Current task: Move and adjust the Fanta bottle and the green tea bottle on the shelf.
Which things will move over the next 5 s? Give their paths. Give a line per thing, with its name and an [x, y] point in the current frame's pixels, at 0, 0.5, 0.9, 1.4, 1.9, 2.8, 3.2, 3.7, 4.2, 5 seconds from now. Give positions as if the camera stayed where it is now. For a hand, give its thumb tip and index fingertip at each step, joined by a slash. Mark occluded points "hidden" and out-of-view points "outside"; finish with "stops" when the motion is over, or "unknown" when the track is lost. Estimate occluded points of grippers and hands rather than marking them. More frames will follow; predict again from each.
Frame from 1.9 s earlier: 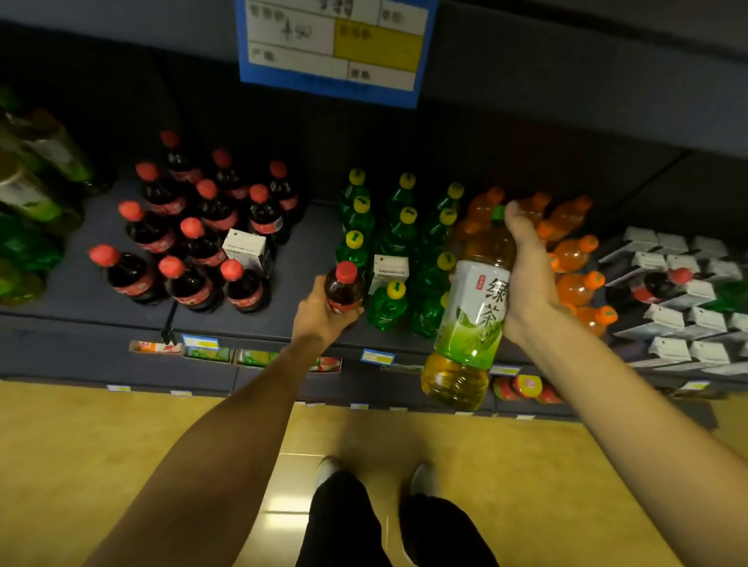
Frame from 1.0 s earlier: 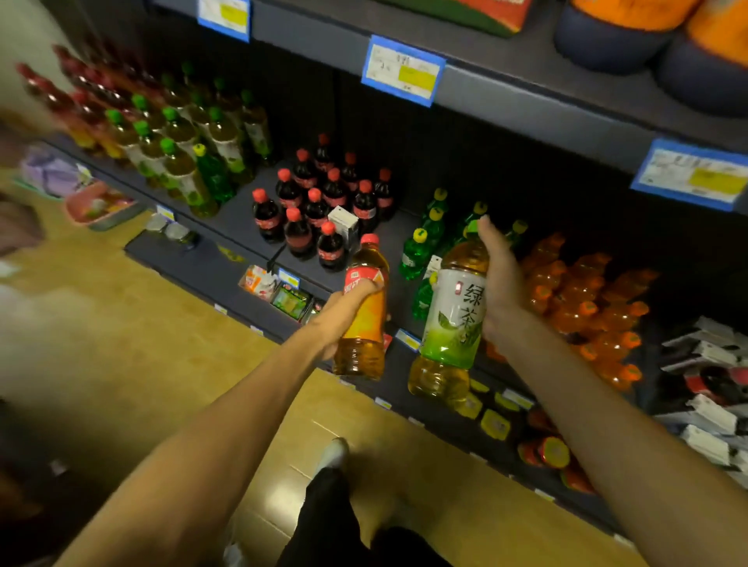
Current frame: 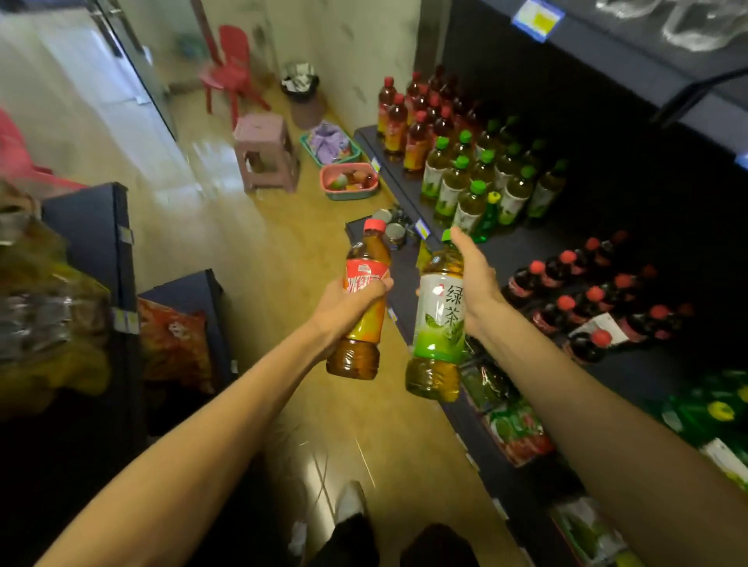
red-capped iced tea bottle: [362, 302] [356, 208] [345, 144] [370, 129] [395, 136] [409, 144] [411, 134] [410, 136] [406, 126] [406, 127]
green tea bottle: [439, 318] [409, 200] [394, 143] [383, 123] [393, 133] [395, 133] [391, 134] [392, 138] [387, 129] [387, 161]
left hand: [391, 283]/[378, 286] [375, 178]/[366, 181] [361, 109]/[353, 119] [364, 112]/[368, 103] [387, 122]/[398, 105] [399, 134]/[411, 116] [406, 122]/[420, 97] [408, 116]/[418, 108] [405, 101]/[418, 93] [418, 131]/[426, 132]
right hand: [441, 225]/[428, 259] [411, 132]/[402, 166] [397, 85]/[389, 122] [406, 71]/[411, 110] [427, 95]/[424, 118] [430, 99]/[425, 120] [429, 108]/[425, 118] [430, 104]/[429, 126] [427, 94]/[424, 120] [438, 129]/[434, 154]

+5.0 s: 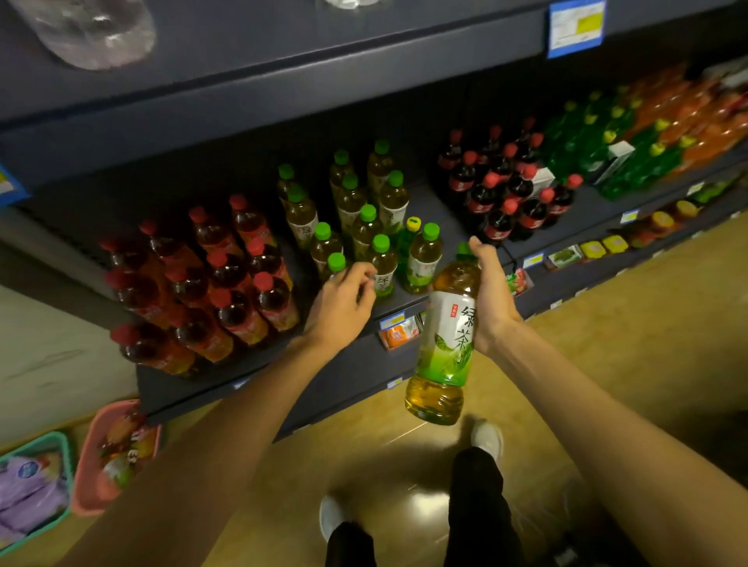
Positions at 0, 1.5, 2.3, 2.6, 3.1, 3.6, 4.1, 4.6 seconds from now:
green tea bottle: [448, 337] [494, 248] [521, 243] [538, 255] [538, 223] [438, 210] [407, 223] [406, 233]
green Sprite bottle with yellow cap: [407, 242] [413, 224] [472, 192] [488, 258] [495, 283] [442, 304] [430, 289] [453, 267]
left hand: [370, 284]/[372, 274] [421, 216]/[394, 203] [441, 150]/[438, 165] [446, 196]/[450, 204] [451, 222]/[470, 231] [402, 247]/[406, 252] [389, 235]/[417, 249] [416, 209]/[429, 231]
right hand: [461, 243]/[435, 266] [503, 168]/[483, 196] [556, 142]/[514, 181] [563, 159]/[539, 203] [532, 162]/[539, 168] [444, 197]/[445, 186] [410, 218]/[409, 204] [432, 197]/[436, 187]

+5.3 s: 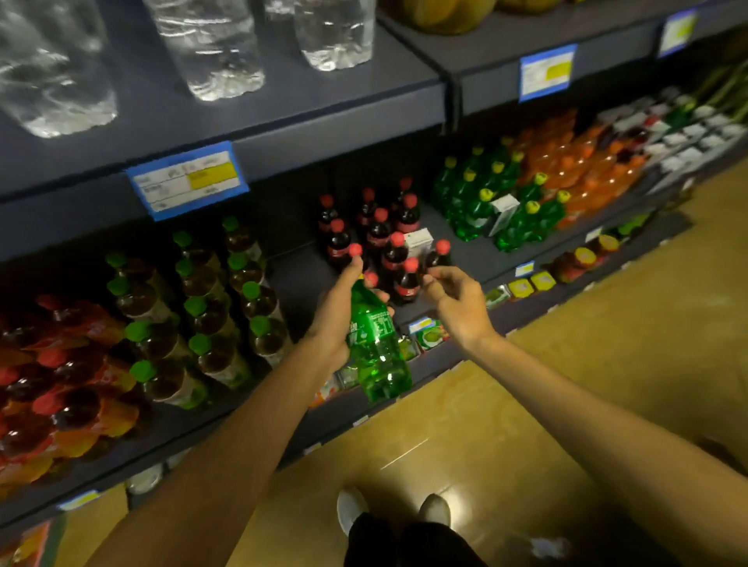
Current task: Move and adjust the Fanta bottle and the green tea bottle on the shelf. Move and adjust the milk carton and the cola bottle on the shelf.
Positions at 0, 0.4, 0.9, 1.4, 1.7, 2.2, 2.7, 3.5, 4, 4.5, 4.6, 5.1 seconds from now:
green Sprite bottle with yellow cap: [375, 343] [481, 341] [527, 316] [511, 269] [504, 260] [502, 236] [491, 234] [488, 240] stops
white and blue milk carton: [503, 214] [503, 214] [503, 214] [503, 214] [503, 214] [503, 214] [503, 214] [498, 213] [513, 186] [581, 157] [588, 162] [540, 218]
left hand: [366, 260]/[374, 289] [497, 257]/[498, 282] [534, 240]/[541, 267] [514, 212]/[509, 223] [504, 209]/[492, 221] [510, 198]/[507, 207] [505, 205]/[499, 210] [510, 219]/[502, 220] [517, 220]/[490, 219] [575, 131]/[562, 146] [588, 128]/[576, 145] [535, 188]/[535, 211]
right hand: [420, 274]/[422, 274] [521, 300]/[522, 299] [594, 264]/[592, 267] [604, 212]/[599, 212] [593, 189]/[586, 190] [579, 170]/[573, 168] [525, 187]/[514, 180] [515, 197]/[502, 201] [527, 183]/[510, 172] [591, 134]/[583, 124] [594, 137]/[586, 130] [546, 160]/[542, 164]

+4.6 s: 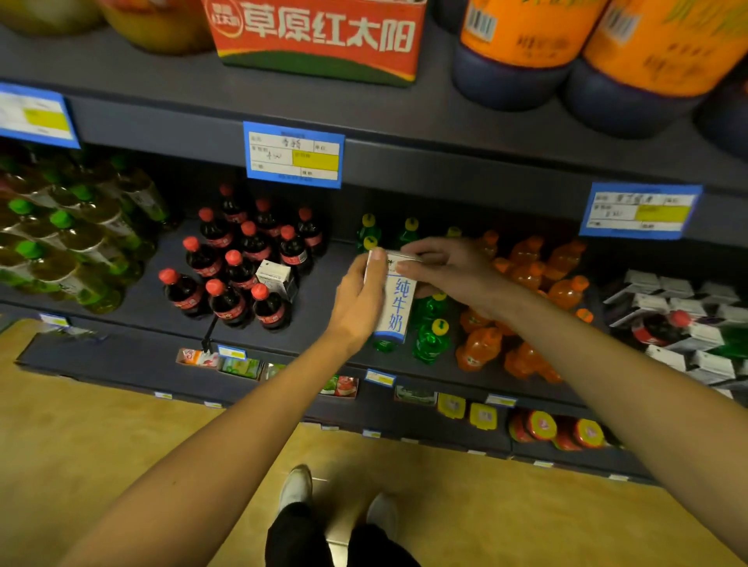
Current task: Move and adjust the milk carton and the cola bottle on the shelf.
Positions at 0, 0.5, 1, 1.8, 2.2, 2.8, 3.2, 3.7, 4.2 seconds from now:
white and blue milk carton: [394, 296] [314, 323] [212, 333] [191, 313] [196, 306] [330, 324] [533, 435] [692, 491] outside
white and blue milk carton: [277, 279] [277, 279] [277, 279] [279, 278] [291, 268] [433, 335] [648, 490] outside outside
left hand: [378, 250]/[390, 266] [292, 281]/[308, 310] [181, 297]/[201, 320] [162, 273]/[187, 295] [174, 268]/[185, 294] [325, 277]/[315, 313] [545, 386]/[545, 423] [729, 447]/[711, 476] outside
right hand: [399, 268]/[398, 254] [337, 261]/[338, 264] [282, 273]/[294, 265] [280, 283]/[287, 268] [289, 270]/[302, 251] [455, 308]/[434, 313] [721, 463]/[656, 471] outside outside

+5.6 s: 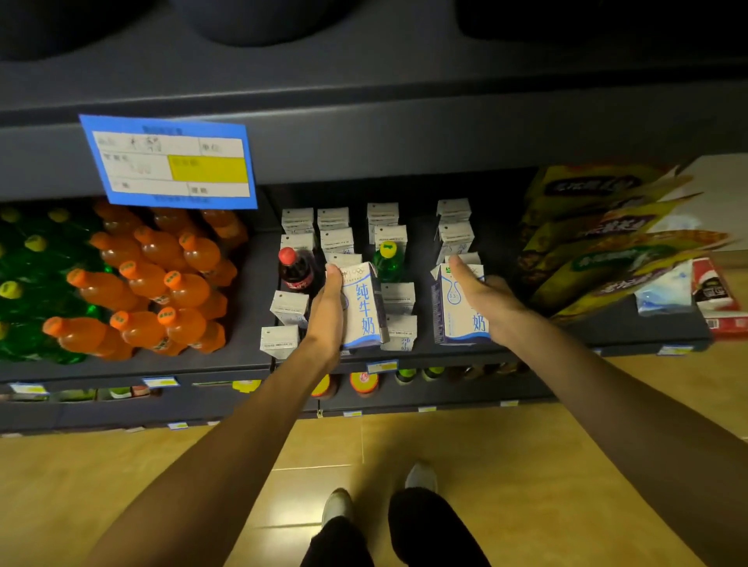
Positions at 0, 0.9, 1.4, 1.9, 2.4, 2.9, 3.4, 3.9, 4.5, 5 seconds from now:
white and blue milk carton: [360, 306] [398, 245] [369, 240] [294, 308] [270, 332] [264, 331] [205, 394] [220, 416] [291, 382] [314, 328]
white and blue milk carton: [460, 304] [473, 313] [470, 281] [415, 240] [397, 265] stops
green Sprite bottle with yellow cap: [388, 261] [390, 259] [391, 258] [340, 317] [324, 330] hidden hidden hidden [265, 408] [252, 400]
left hand: [333, 266]/[361, 284] [380, 213]/[400, 226] [342, 192]/[370, 206] [253, 260]/[308, 275] [234, 290]/[286, 292] [222, 286]/[277, 290] [136, 331]/[221, 352] [151, 368]/[216, 378] [182, 364]/[239, 375] [204, 378]/[203, 387]
right hand: [448, 260]/[457, 286] [471, 271]/[473, 294] [469, 245]/[472, 264] [404, 246]/[424, 224] [388, 276]/[403, 250] [392, 259]/[407, 237] [194, 321]/[238, 342] [187, 364]/[218, 367] [267, 338]/[271, 353] [288, 288]/[298, 307]

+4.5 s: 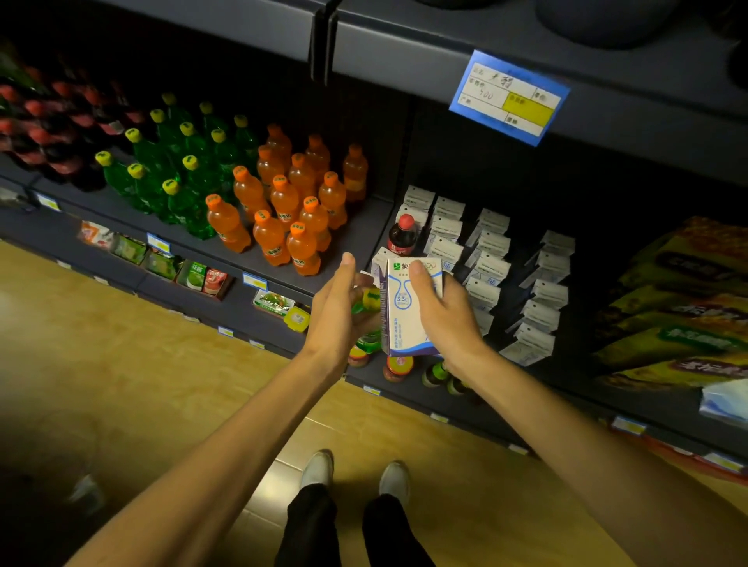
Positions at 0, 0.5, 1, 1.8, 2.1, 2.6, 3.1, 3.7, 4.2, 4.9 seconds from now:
white and blue milk carton: [413, 306] [434, 278] [377, 252] [54, 209] [90, 165] [107, 119] [95, 121] [118, 142] [146, 161] [105, 153]
green Sprite bottle with yellow cap: [368, 324] [355, 313] [289, 299] outside outside [9, 78] [108, 109] [142, 145] [164, 161] hidden
left hand: [349, 255]/[376, 284] [349, 275]/[344, 282] [289, 291]/[270, 280] outside outside outside [90, 74]/[103, 70] [152, 126]/[145, 112] [170, 147]/[171, 139] [135, 125]/[132, 127]
right hand: [412, 264]/[405, 278] [433, 237]/[425, 258] [369, 209]/[368, 232] [23, 174]/[43, 191] [67, 133]/[84, 151] [100, 84]/[108, 97] [84, 78]/[102, 96] [121, 109]/[120, 115] [144, 128]/[151, 136] [110, 112]/[117, 122]

